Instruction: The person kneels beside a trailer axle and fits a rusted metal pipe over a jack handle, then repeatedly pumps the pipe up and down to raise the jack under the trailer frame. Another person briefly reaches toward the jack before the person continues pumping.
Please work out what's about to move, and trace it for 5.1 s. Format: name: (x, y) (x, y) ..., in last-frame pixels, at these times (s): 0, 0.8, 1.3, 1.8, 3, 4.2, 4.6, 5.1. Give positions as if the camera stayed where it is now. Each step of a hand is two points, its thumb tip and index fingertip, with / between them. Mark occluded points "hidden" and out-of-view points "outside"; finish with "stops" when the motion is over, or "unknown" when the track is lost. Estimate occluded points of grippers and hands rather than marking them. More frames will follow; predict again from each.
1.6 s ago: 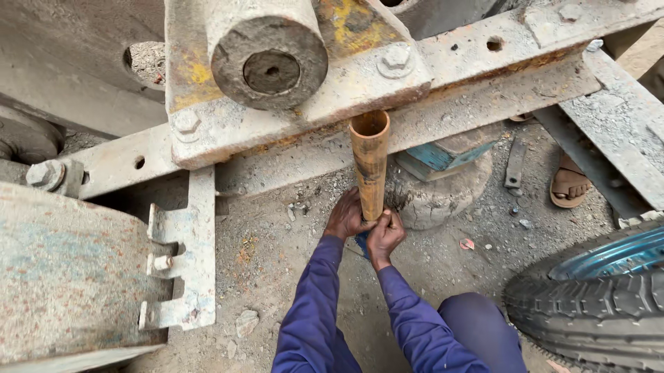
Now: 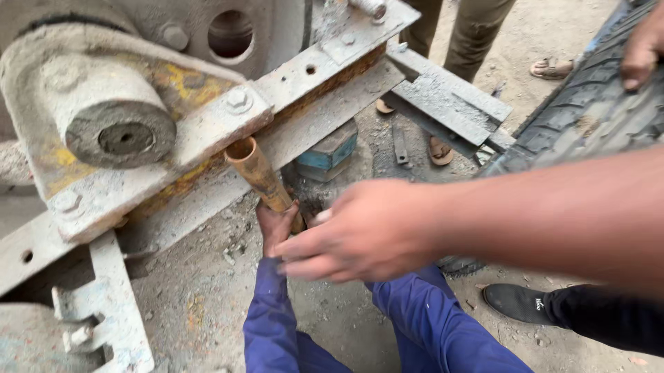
rusty metal pipe: (265, 182) (265, 170) (278, 157) (273, 166) (288, 179) (291, 189) (279, 193) (237, 186)
left hand: (299, 197)/(288, 186) (298, 201)/(280, 180) (296, 187)/(276, 174) (295, 190)/(277, 180) (234, 217)/(245, 211) (306, 213)/(289, 202) (303, 211)/(285, 198) (286, 211)/(272, 205)
right hand: (315, 222)/(283, 229) (257, 323)/(244, 316) (285, 227)/(291, 219) (284, 229)/(290, 218) (332, 211)/(329, 221) (325, 232)/(321, 226) (324, 297)/(318, 291) (303, 251)/(301, 227)

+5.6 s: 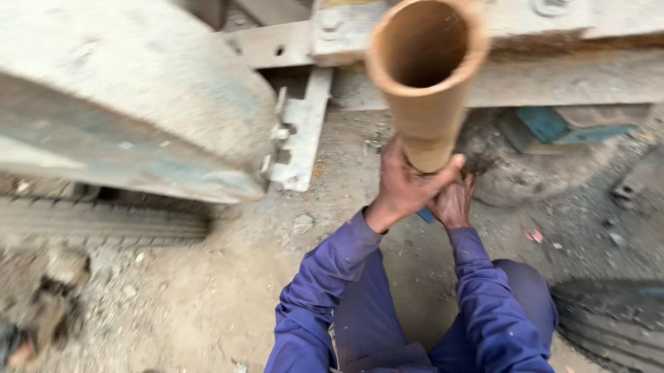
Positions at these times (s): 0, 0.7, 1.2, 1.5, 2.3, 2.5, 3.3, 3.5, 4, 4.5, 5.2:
rusty metal pipe: (426, 98) outside (140, 326) (219, 291) (286, 275) (294, 281) (294, 279) (294, 279) (294, 279) (294, 289) (292, 286)
screw jack with orange top and blue base plate: (426, 209) (419, 175) (368, 176) (367, 177) (356, 198) (362, 193) (363, 195) (359, 196) (392, 169) (397, 171) (401, 160)
left hand: (457, 163)/(440, 138) (147, 209)/(28, 211) (219, 289)/(204, 288) (257, 285)/(249, 284) (304, 272)/(292, 274) (311, 279)/(299, 286) (318, 240)/(302, 232) (341, 211)/(316, 189) (352, 233)/(335, 224) (323, 324)/(310, 323) (320, 317)/(310, 318)
right hand: (421, 186)/(430, 161) (405, 185)/(413, 175) (375, 187)/(373, 173) (373, 192)/(372, 175) (357, 207)/(353, 196) (361, 206)/(357, 193) (360, 205)/(354, 192) (358, 208)/(355, 194) (370, 201)/(373, 190) (379, 191)/(381, 170) (373, 194)/(377, 180)

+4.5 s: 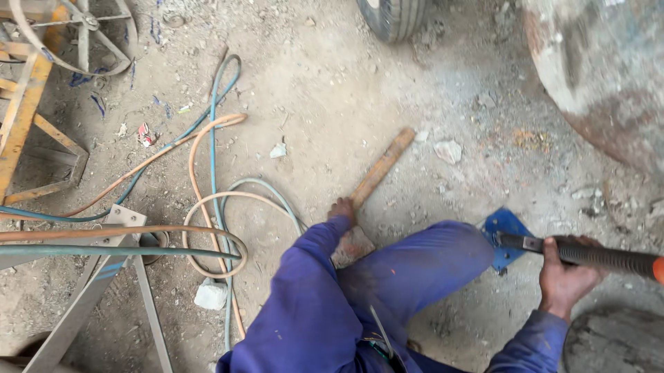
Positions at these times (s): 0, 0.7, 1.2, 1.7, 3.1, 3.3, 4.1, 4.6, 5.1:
rusty metal pipe: (378, 174) (380, 170) (388, 177) (416, 165) outside outside outside outside (661, 243)
screw jack with orange top and blue base plate: (586, 256) (610, 260) (559, 249) (549, 241) (561, 259) (551, 264) (578, 295) (564, 287) (553, 275)
left hand: (353, 212)/(347, 197) (358, 207)/(351, 195) (378, 196)/(372, 185) (418, 211)/(420, 193) outside outside (612, 276)/(626, 255) (599, 273)/(617, 251) (592, 274)/(610, 259)
right hand: (547, 240)/(582, 237) (540, 235)/(565, 235) (526, 240)/(551, 240) (520, 249)/(561, 240) (539, 264)/(576, 258) (543, 280)/(594, 264) (579, 291)/(627, 273) (554, 315)/(565, 293) (564, 279)/(615, 254)

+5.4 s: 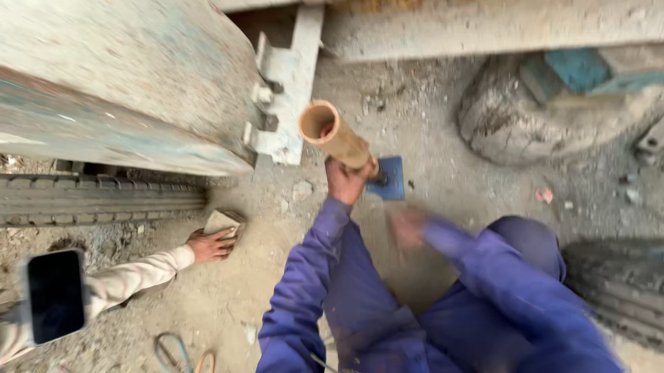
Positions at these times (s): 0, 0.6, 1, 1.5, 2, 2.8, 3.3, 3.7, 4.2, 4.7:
rusty metal pipe: (337, 140) (343, 139) (333, 135) (327, 133) (330, 138) (331, 138) (331, 141) (335, 142) (337, 152) (350, 147)
screw jack with orange top and blue base plate: (383, 178) (377, 181) (369, 179) (356, 176) (360, 170) (366, 166) (364, 167) (366, 175) (365, 168) (368, 181)
left hand: (372, 158)/(364, 144) (373, 160)/(362, 147) (364, 157)/(353, 144) (357, 151)/(343, 138) (359, 153)/(346, 141) (359, 154)/(347, 142) (362, 150)/(346, 140) (360, 151)/(346, 140) (358, 179)/(344, 147) (374, 173)/(348, 171)
right hand: (397, 194)/(394, 192) (409, 199)/(404, 188) (346, 175)/(351, 159) (343, 164)/(344, 152) (350, 174)/(354, 152) (344, 157)/(351, 138) (356, 175)/(356, 158) (361, 177)/(354, 160) (372, 164)/(375, 150) (353, 136)/(350, 140)

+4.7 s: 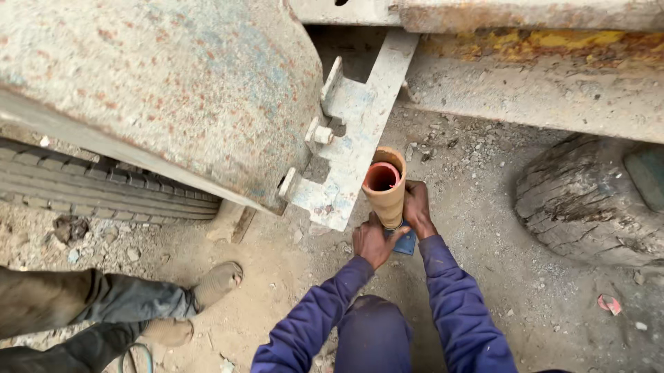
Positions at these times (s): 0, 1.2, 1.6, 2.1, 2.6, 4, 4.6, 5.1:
rusty metal pipe: (387, 194) (403, 185) (406, 180) (401, 185) (405, 184) (313, 196) (404, 196) (409, 192)
screw jack with orange top and blue base plate: (399, 237) (392, 245) (391, 245) (390, 244) (394, 246) (401, 228) (378, 235) (381, 236)
left hand: (408, 229)/(378, 219) (405, 233)/(406, 200) (419, 225)/(401, 196) (381, 234)/(396, 208) (405, 228)/(408, 194) (379, 238)/(380, 200) (396, 239)/(403, 209) (400, 236)/(402, 209)
right hand: (394, 183)/(389, 186) (341, 201)/(361, 163) (340, 193)/(362, 159) (332, 202)/(356, 159) (336, 202)/(365, 155) (319, 212)/(341, 178) (391, 172)/(403, 150) (400, 171)/(420, 144)

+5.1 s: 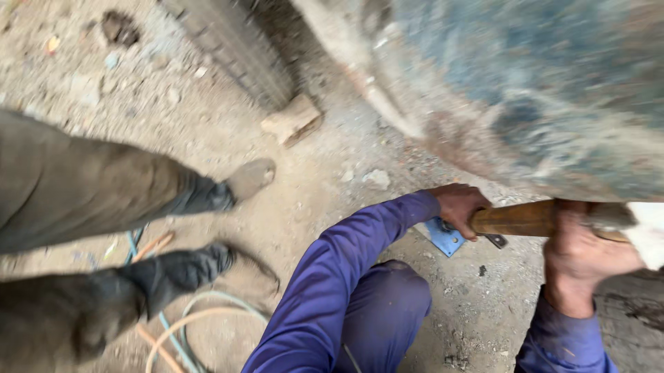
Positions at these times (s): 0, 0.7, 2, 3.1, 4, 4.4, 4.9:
rusty metal pipe: (534, 219) (564, 225) (565, 200) (516, 192) (517, 205) (513, 199) (491, 207)
screw jack with orange top and blue base plate: (450, 232) (456, 244) (459, 237) (499, 232) (495, 233) (503, 224) (470, 220)
left hand: (474, 245)/(489, 222) (474, 243)/(482, 210) (467, 239)/(471, 189) (553, 223)/(541, 190) (540, 223)/(545, 203) (542, 218)/(542, 195) (522, 226)/(534, 208)
right hand: (575, 203)/(624, 189) (535, 209)/(594, 175) (536, 204)/(642, 158) (505, 213)/(491, 216) (482, 185)/(483, 203) (512, 197)/(500, 203) (493, 191)/(481, 204)

